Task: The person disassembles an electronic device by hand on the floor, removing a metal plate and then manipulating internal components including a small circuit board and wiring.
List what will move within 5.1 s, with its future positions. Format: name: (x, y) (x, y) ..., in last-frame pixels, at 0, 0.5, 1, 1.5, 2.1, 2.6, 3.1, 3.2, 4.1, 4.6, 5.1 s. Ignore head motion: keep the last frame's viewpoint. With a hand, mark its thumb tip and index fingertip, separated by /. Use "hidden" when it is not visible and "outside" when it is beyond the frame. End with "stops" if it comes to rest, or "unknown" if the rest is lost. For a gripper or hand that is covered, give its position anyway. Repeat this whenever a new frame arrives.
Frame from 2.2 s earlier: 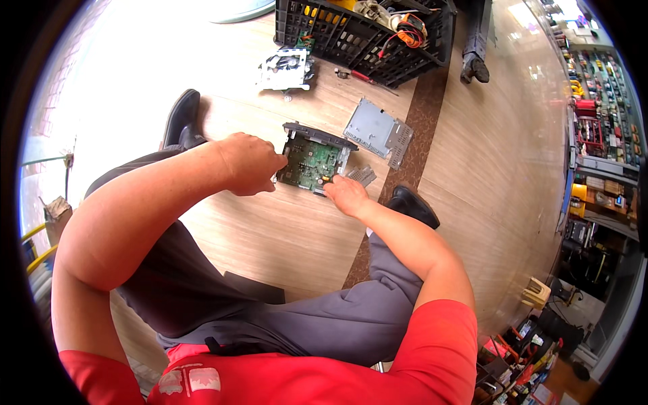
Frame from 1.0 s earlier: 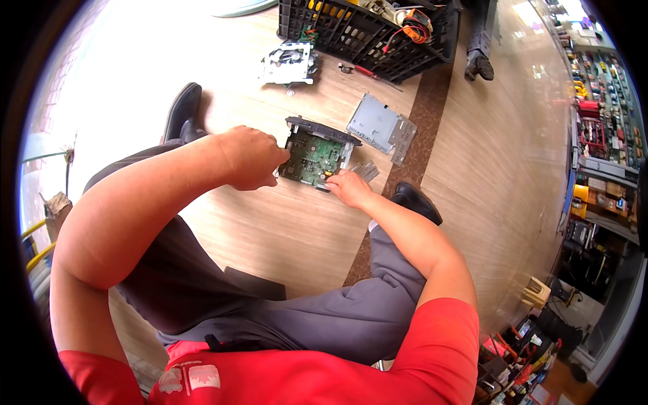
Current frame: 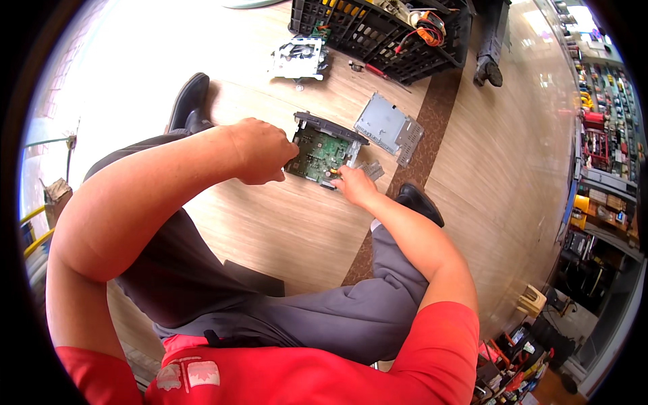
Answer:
left hand: (277, 177)/(280, 157) (277, 177)/(281, 157) (277, 176)/(282, 155) (278, 177)/(284, 156) (279, 177)/(281, 157) (271, 174)/(286, 149) (272, 177)/(286, 152) (273, 178)/(288, 152) (277, 178)/(293, 153) (276, 178)/(282, 157) (275, 174)/(279, 152)
right hand: (333, 182)/(340, 178) (337, 183)/(339, 180) (345, 180)/(345, 178) (342, 179)/(343, 180) (337, 183)/(342, 181) (334, 186)/(339, 182) (327, 182)/(330, 181) (329, 180)/(333, 179) (336, 181)/(339, 180) (336, 180)/(346, 180) (340, 171)/(349, 173)

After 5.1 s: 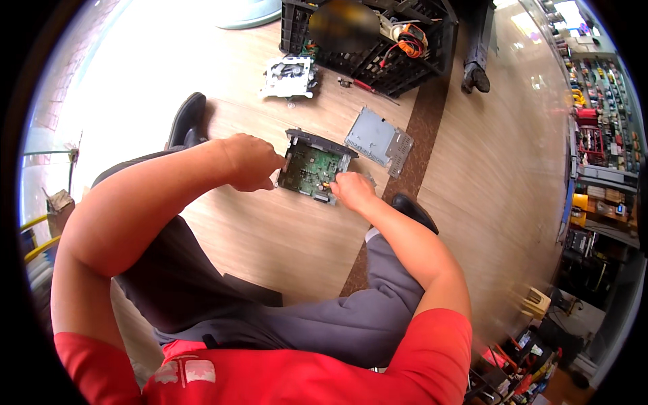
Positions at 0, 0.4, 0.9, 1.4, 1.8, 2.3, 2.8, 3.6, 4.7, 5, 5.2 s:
green-handled screwdriver: hidden (314, 156) (320, 136) (324, 132) (347, 109) (301, 119) (312, 129) (397, 159) (389, 140) (357, 159) (351, 164)
left hand: (268, 186)/(272, 166) (270, 172)/(288, 145) (285, 162)/(289, 155) (295, 156)/(294, 163) (292, 139)/(300, 139) (305, 119)/(310, 108) (308, 122)/(311, 105) (287, 215)/(298, 184) (284, 206)/(286, 187) (283, 199)/(284, 180) (280, 199)/(280, 178)
right hand: (332, 184)/(341, 186) (330, 154)/(335, 159) (335, 131)/(337, 135) (345, 116)/(337, 123) (375, 98)/(363, 100) (308, 124)/(299, 114) (309, 139)/(298, 131) (399, 154)/(401, 155) (385, 140)/(388, 135) (357, 162)/(362, 156) (354, 166)/(356, 160)

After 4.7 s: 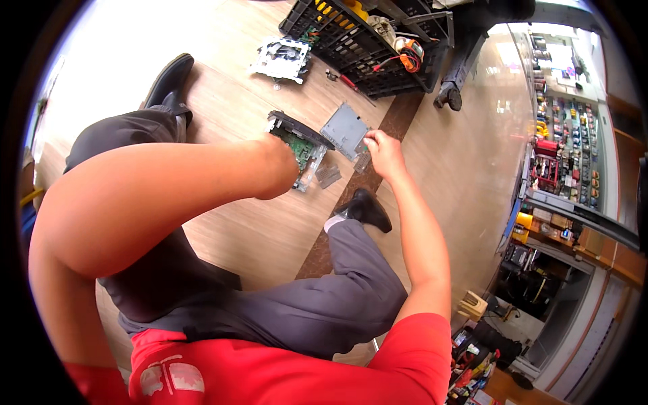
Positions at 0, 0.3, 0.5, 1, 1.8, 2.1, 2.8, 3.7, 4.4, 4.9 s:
green-handled screwdriver: (369, 140) (335, 152) (327, 156) (316, 157) hidden hidden hidden hidden hidden (314, 156)
right hand: (365, 139)/(368, 135) (335, 155)/(340, 150) (329, 158)/(332, 152) (320, 161)/(321, 158) (321, 158)/(320, 157) (316, 159)/(320, 155) (321, 158)/(321, 157) (320, 160)/(317, 157) (318, 156)/(319, 155) (315, 154)/(318, 152)

